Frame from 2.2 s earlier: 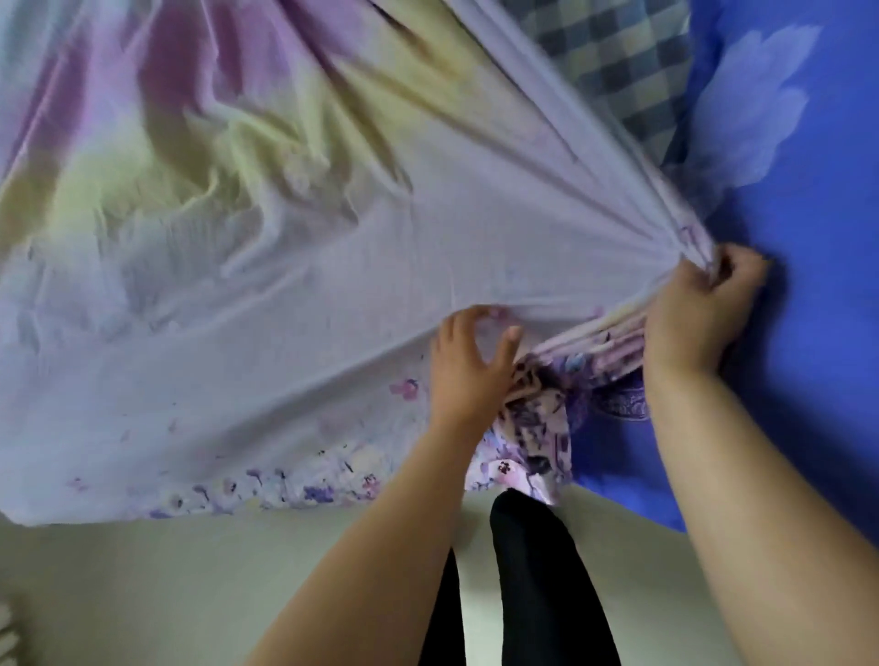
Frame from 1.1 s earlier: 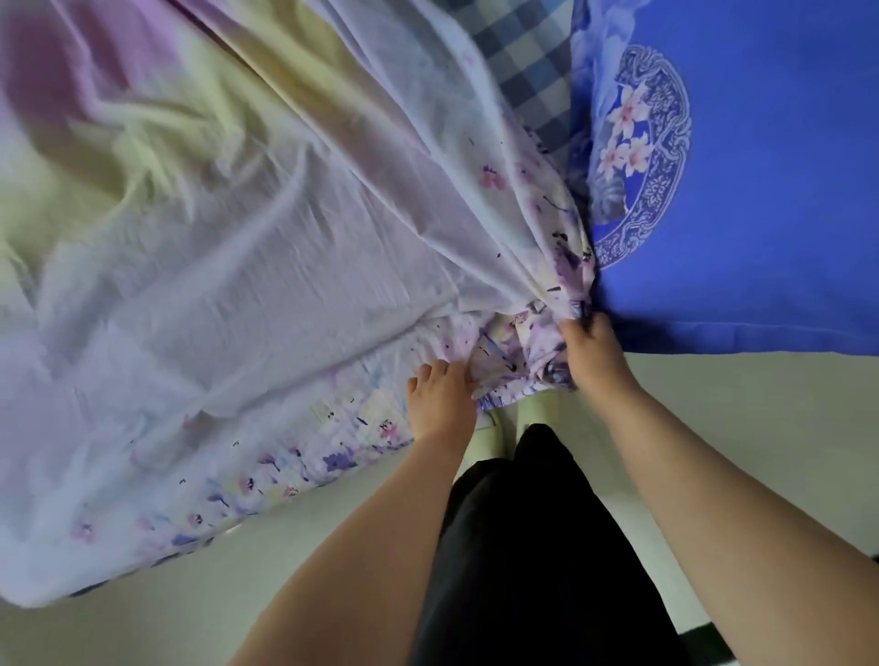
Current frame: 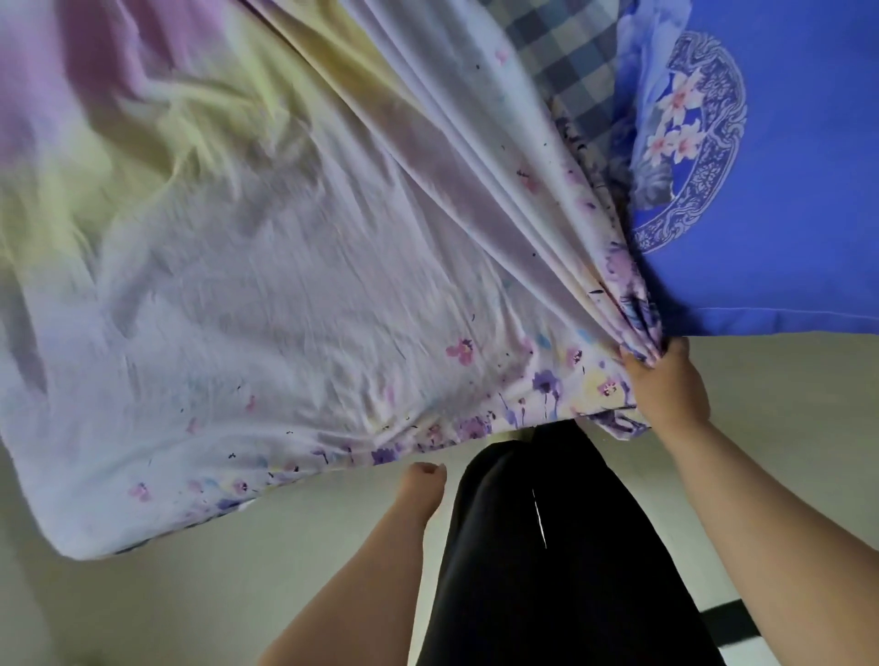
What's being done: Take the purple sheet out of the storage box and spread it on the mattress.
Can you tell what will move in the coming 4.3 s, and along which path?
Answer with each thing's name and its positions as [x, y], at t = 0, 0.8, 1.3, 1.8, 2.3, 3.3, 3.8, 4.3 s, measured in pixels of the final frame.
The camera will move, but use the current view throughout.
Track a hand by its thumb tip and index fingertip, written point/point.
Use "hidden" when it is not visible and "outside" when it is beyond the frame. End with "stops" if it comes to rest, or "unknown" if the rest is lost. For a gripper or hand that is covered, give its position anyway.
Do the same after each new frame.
purple sheet with pink and yellow stripes: [261, 178] [173, 61] stops
left hand: [441, 467]/[444, 478] [870, 242]/[862, 253] outside outside outside outside outside outside
right hand: [622, 350]/[652, 354] outside outside unknown

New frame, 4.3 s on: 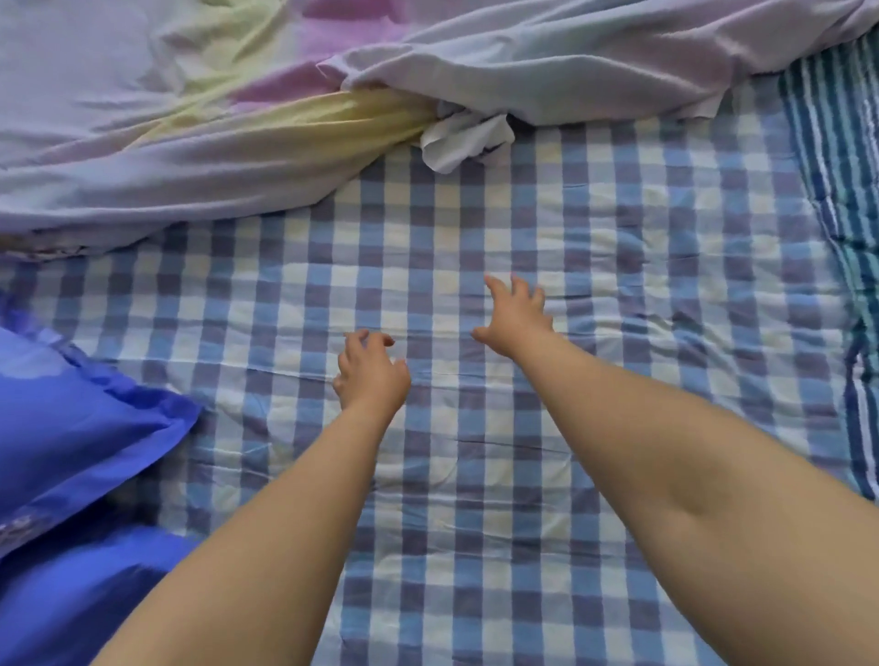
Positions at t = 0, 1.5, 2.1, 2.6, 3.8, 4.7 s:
purple sheet with pink and yellow stripes: [330, 69] [320, 177] [349, 183] [330, 238] [419, 314] [612, 440]
left hand: [398, 357]/[389, 341] [314, 423]/[319, 409] [413, 483]/[444, 480] [376, 639]/[356, 618] outside outside
right hand: [471, 332]/[488, 275] [441, 275]/[433, 304] [430, 531]/[434, 532] [504, 497]/[504, 485] outside outside

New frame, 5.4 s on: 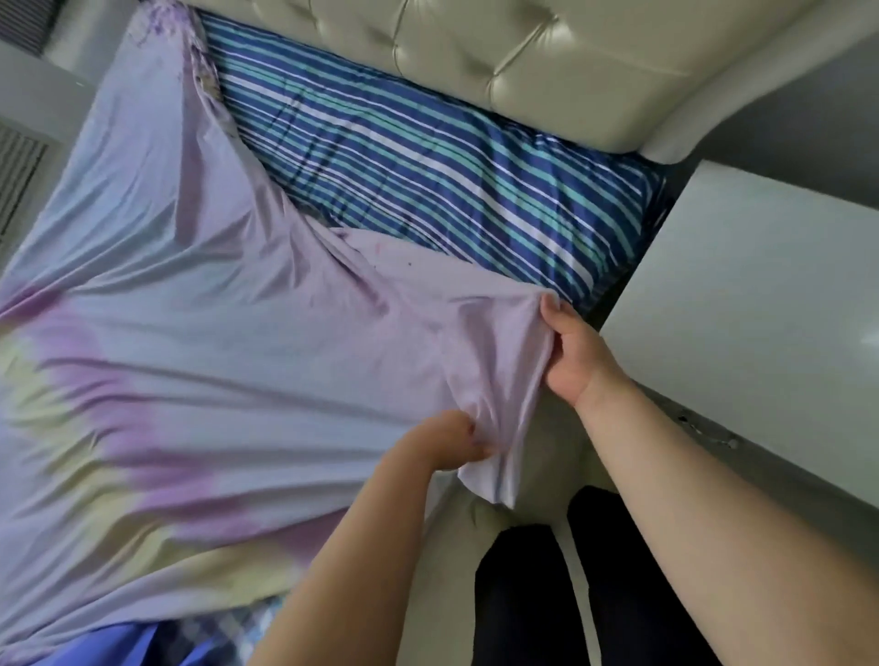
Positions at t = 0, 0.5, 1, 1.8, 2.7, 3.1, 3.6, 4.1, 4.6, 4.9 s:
purple sheet with pink and yellow stripes: [192, 371] [260, 298] [286, 213] [483, 255] [469, 249] [485, 244] [436, 191] [449, 195] [488, 278] [440, 218]
left hand: [489, 445]/[468, 440] [544, 282]/[560, 272] [577, 270]/[582, 248] [604, 192]/[589, 203] [527, 133]/[522, 117] [565, 120]/[572, 110] [556, 143]/[551, 134] [580, 197]/[570, 184] [593, 168]/[583, 168] [581, 233]/[590, 205]
right hand: [537, 290]/[517, 292] [644, 255]/[613, 292] [578, 231]/[564, 238] [687, 183]/[675, 174] [688, 173]/[705, 169] [713, 172]/[696, 182] [637, 191]/[670, 175] [661, 152]/[670, 162] [657, 182]/[651, 171] [625, 207]/[643, 218]

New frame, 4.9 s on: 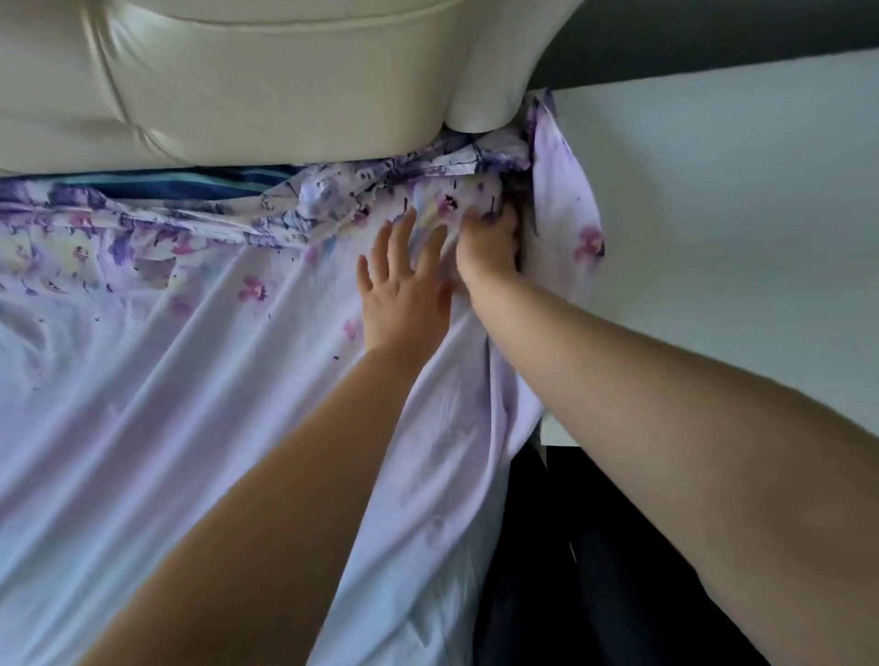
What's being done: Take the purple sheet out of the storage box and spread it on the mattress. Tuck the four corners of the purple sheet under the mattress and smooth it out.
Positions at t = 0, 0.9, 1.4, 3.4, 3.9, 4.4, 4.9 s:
purple sheet with pink and yellow stripes: [220, 412] [254, 472] [249, 570] outside outside outside outside
left hand: [439, 290]/[427, 244] [452, 518]/[435, 483] outside outside outside outside outside
right hand: [475, 219]/[505, 212] [502, 514]/[504, 496] outside/[471, 646] outside outside outside outside

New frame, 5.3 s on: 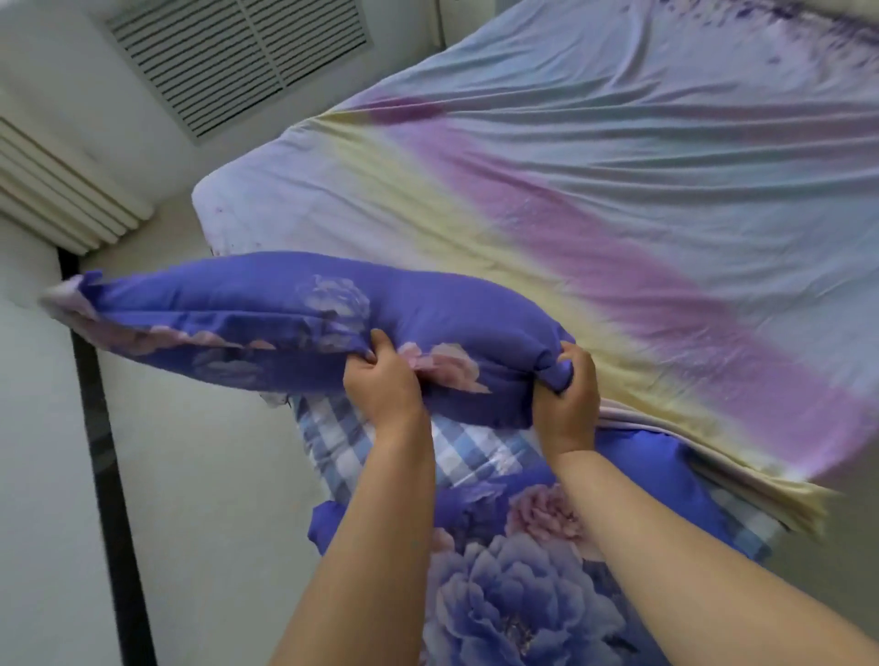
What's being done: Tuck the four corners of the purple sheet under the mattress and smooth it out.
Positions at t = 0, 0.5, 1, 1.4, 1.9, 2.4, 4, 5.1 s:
purple sheet with pink and yellow stripes: [604, 220] [604, 220] [604, 220] [604, 220] [604, 220] [628, 387] [567, 426] [488, 529]
blue floral pillow: [323, 330] [352, 269] stops
blue floral pillow: [522, 584] [522, 584] [521, 522] [517, 259] [561, 283] stops
left hand: [373, 332]/[391, 354] [492, 504]/[455, 461] [507, 428]/[508, 430] [444, 241]/[440, 248] [480, 382]/[475, 403] [470, 423]/[476, 413] [493, 422]/[490, 419] [450, 622]/[440, 647]
right hand: [546, 363]/[547, 368] [539, 499]/[581, 455] [577, 461]/[593, 448] [616, 374]/[633, 351] [578, 459]/[579, 463] [577, 457]/[560, 458] [547, 511]/[552, 485] [507, 634]/[500, 618]

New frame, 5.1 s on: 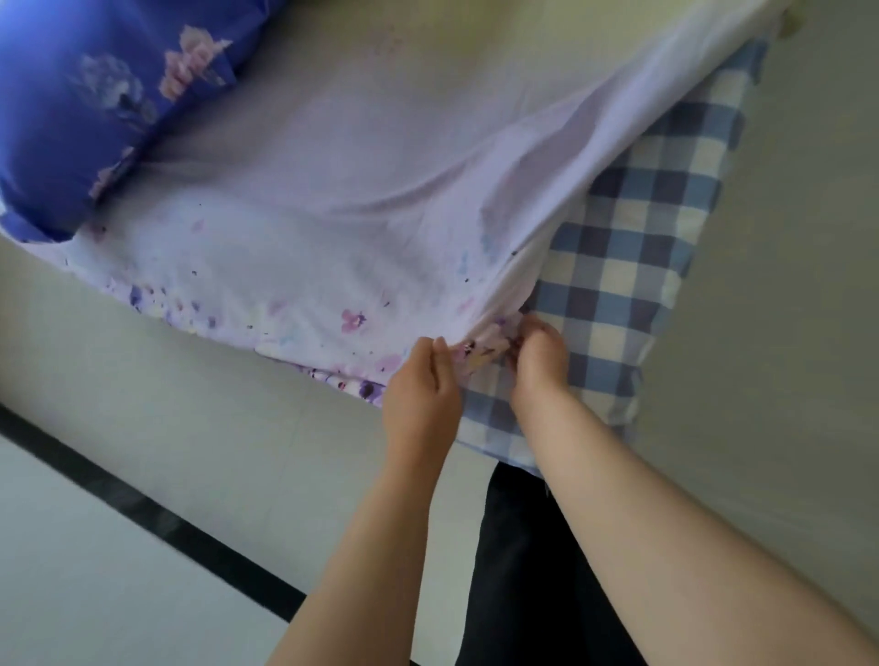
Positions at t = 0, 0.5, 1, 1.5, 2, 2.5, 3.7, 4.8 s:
purple sheet with pink and yellow stripes: [385, 165] [475, 213] [479, 222] [582, 289] [544, 276] outside stops
left hand: [434, 338]/[439, 367] [506, 370]/[515, 389] [454, 373]/[479, 398] [560, 500]/[541, 499] [559, 549]/[562, 523] [555, 512]/[566, 477] outside outside
right hand: [520, 325]/[505, 317] [569, 371]/[552, 383] [576, 328]/[542, 338] [727, 522]/[720, 530] [686, 573]/[729, 564] [579, 552]/[588, 555] outside unknown

